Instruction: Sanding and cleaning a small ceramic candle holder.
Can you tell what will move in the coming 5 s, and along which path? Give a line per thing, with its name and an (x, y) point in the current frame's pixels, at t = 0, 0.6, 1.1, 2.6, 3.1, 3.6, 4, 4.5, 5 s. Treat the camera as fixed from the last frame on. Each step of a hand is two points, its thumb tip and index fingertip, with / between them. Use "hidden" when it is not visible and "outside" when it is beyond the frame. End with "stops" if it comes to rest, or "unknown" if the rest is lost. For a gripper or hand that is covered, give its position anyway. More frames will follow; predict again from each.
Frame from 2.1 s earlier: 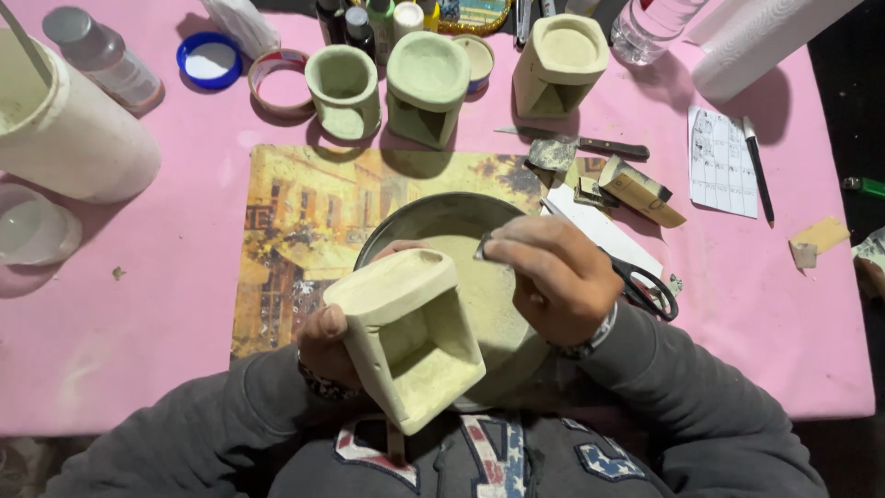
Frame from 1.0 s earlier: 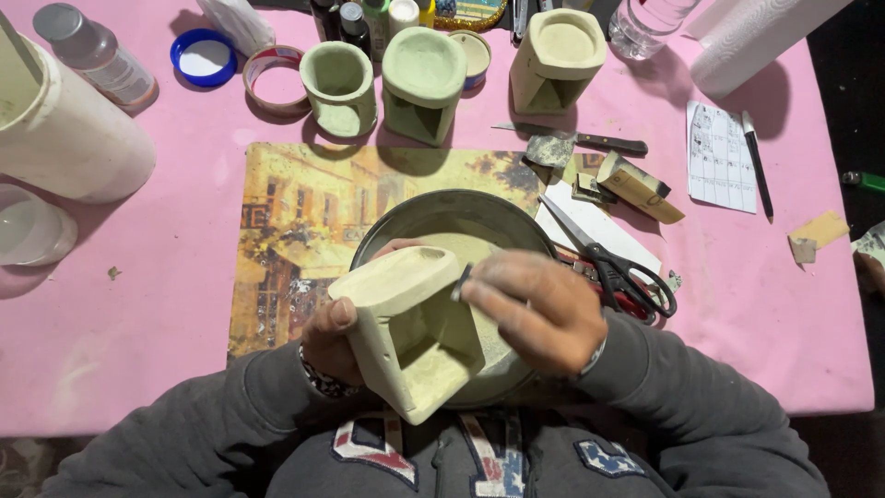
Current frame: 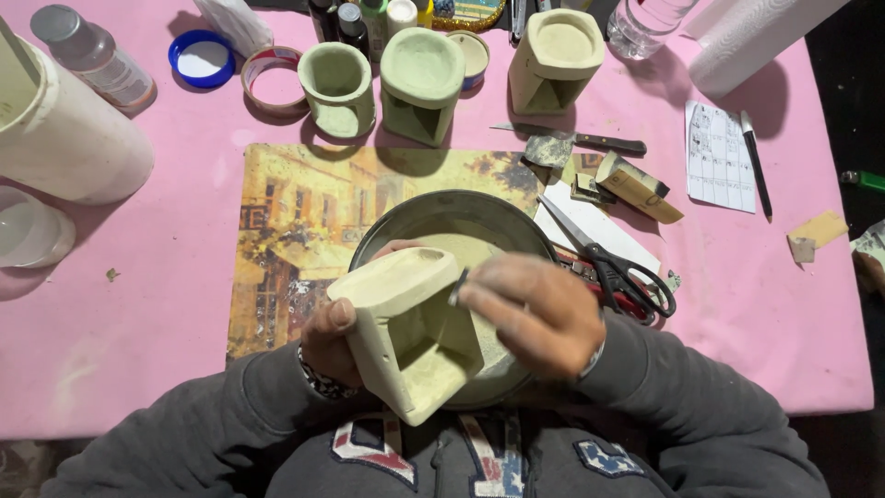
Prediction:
small dark folded sandpaper piece: (459, 286) (470, 296) (470, 268) (472, 237) (472, 291) (467, 283) (467, 279) (509, 246) (484, 271)
left hand: (344, 305)/(427, 251) (339, 305)/(427, 248) (341, 311)/(427, 253) (333, 307)/(425, 252) (337, 303)/(431, 246) (338, 299)/(428, 249) (344, 298)/(428, 247) (309, 283)/(442, 254) (337, 298)/(433, 243)
right hand: (502, 291)/(475, 275) (508, 308)/(484, 292) (510, 286)/(479, 268) (511, 259)/(484, 240) (518, 302)/(485, 289) (510, 290)/(478, 276) (495, 292)/(473, 280) (509, 256)/(503, 227) (504, 274)/(491, 258)

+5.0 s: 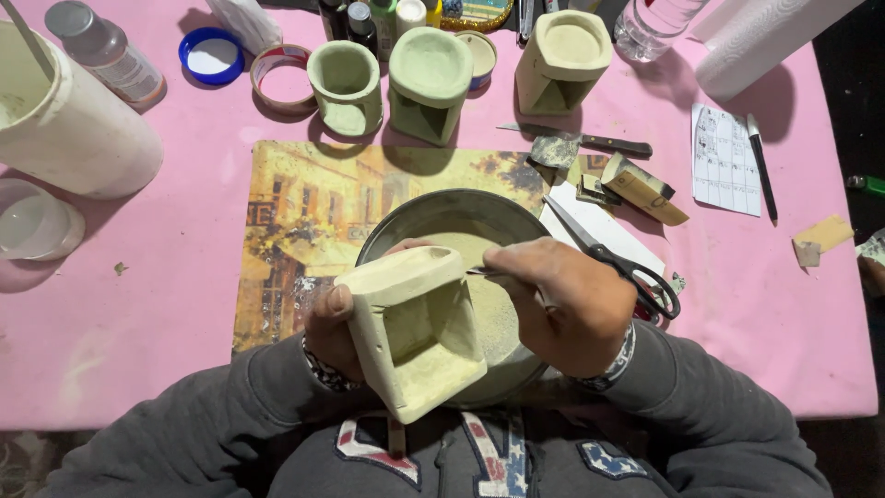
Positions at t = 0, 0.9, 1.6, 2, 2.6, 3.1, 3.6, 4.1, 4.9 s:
pale square ceramic candle holder: (411, 331) (411, 318) (410, 318) (412, 324) (410, 314) (411, 312) (411, 308) (412, 327) (413, 324)
small dark folded sandpaper piece: (487, 271) (492, 226) (484, 260) (493, 265) (485, 240) (476, 217) (476, 216) (478, 232) (479, 236)
left hand: (341, 296)/(436, 244) (338, 279)/(434, 246) (327, 276)/(424, 241) (338, 281)/(437, 244) (328, 273)/(428, 236) (329, 272)/(434, 239) (331, 273)/(429, 230) (340, 290)/(439, 244) (343, 290)/(440, 244)
right hand: (506, 274)/(494, 258) (511, 225)/(520, 206) (509, 267)/(490, 245) (517, 292)/(498, 256) (507, 224)/(528, 212) (498, 226)/(499, 220) (493, 224)/(482, 221) (488, 229)/(475, 230) (489, 233)/(486, 220)

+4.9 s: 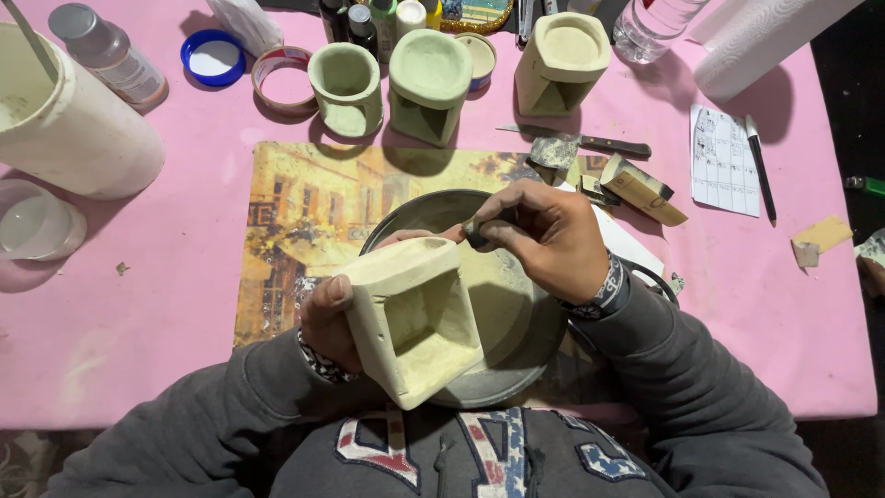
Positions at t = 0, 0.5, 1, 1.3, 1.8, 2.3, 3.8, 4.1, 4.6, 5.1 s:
small dark folded sandpaper piece: (477, 232) (481, 233) (482, 237) (473, 251) (463, 258) (467, 251) (467, 262) (463, 264) (466, 259) (471, 250)
left hand: (341, 285)/(438, 240) (345, 288)/(443, 242) (350, 287)/(448, 245) (351, 269)/(436, 239) (349, 264)/(433, 236) (353, 269)/(428, 236) (348, 286)/(428, 244) stops
right hand: (487, 230)/(484, 217) (486, 233)/(484, 216) (485, 241)/(477, 225) (492, 255)/(483, 243) (497, 271)/(469, 253) (496, 291)/(470, 263) (495, 288)/(473, 269) (500, 289)/(475, 268) (498, 295)/(477, 262) (494, 276)/(474, 256)

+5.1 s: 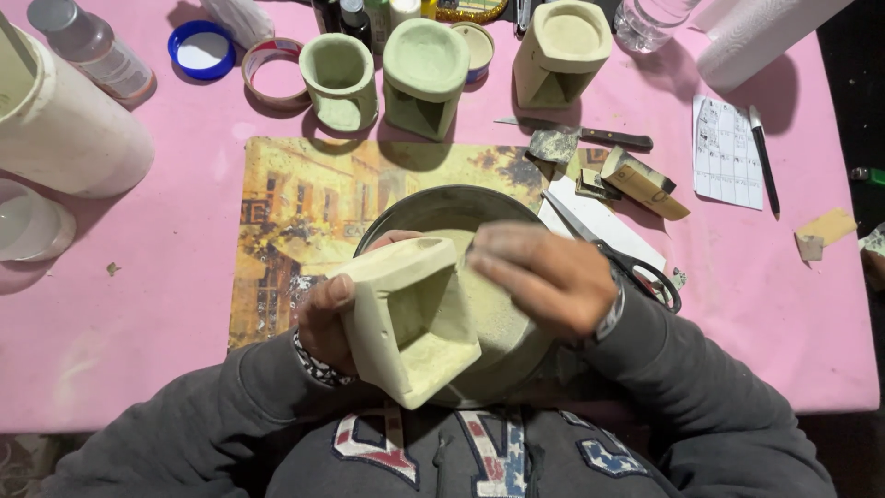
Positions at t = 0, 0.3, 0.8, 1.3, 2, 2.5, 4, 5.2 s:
small dark folded sandpaper piece: (472, 250) (472, 262) (461, 277) (457, 278) (472, 235) (464, 269) (467, 273) (460, 262)
right hand: (494, 276)/(475, 257) (519, 272)/(486, 262) (488, 285)/(473, 264) (488, 295)/(469, 264) (502, 254)/(480, 231) (499, 284)/(473, 269) (522, 276)/(483, 264) (508, 273)/(471, 258)

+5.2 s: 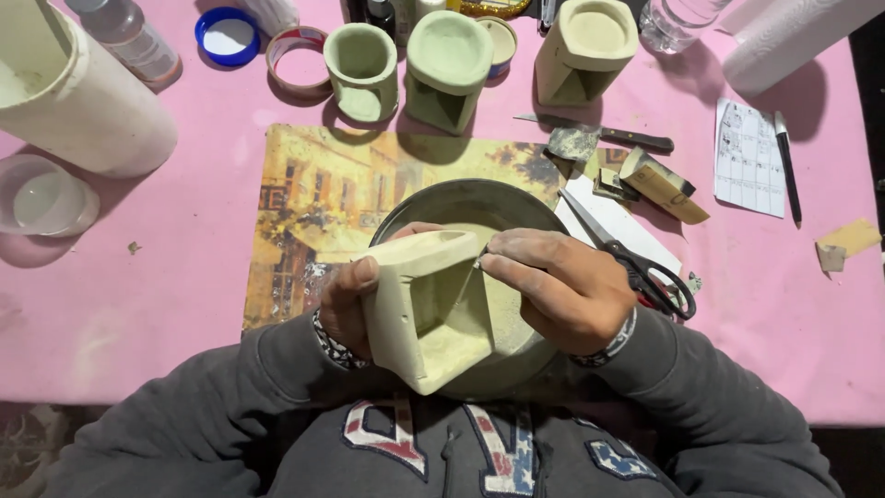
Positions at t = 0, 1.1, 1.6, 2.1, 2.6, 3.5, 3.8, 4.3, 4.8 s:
small dark folded sandpaper piece: (483, 257) (484, 255) (485, 259) (496, 263) (487, 278) (494, 235) (494, 270) (511, 226) (488, 227)
right hand: (529, 271)/(494, 254) (522, 278)/(496, 256) (536, 282)/(497, 263) (542, 268)/(515, 253) (530, 293)/(498, 279) (529, 253)/(505, 238) (544, 273)/(512, 261) (549, 244)/(524, 225) (510, 264)/(488, 240)

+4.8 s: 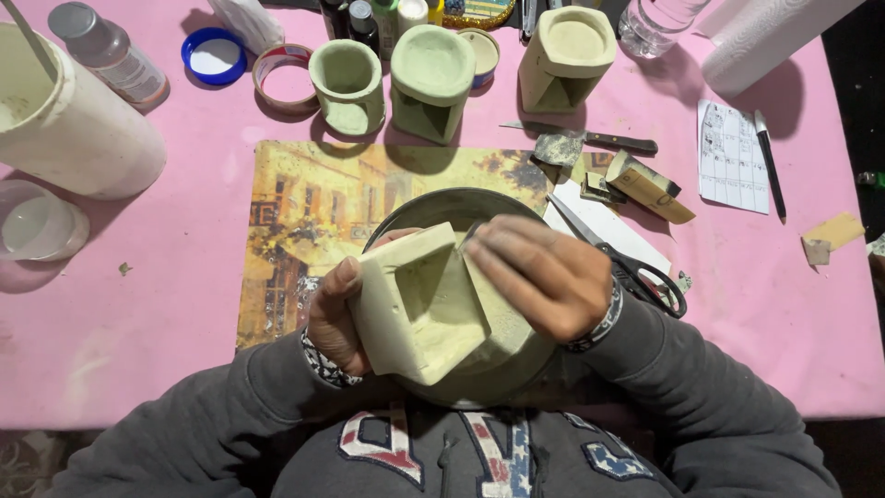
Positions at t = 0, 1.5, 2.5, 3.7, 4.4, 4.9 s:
pale square ceramic candle holder: (420, 304) (404, 322) (420, 327) (426, 336) (423, 333) (417, 342)
small dark folded sandpaper piece: (469, 237) (508, 226) (506, 277) (484, 303) (493, 276) (495, 253)
left hand: (349, 269)/(425, 235) (331, 268)/(442, 242) (350, 277)/(458, 248) (360, 276)/(464, 264) stops
right hand: (493, 271)/(469, 249) (545, 246)/(521, 222) (513, 281)/(494, 257) (486, 294)/(508, 283) (499, 274)/(521, 266) (498, 271)/(518, 266)

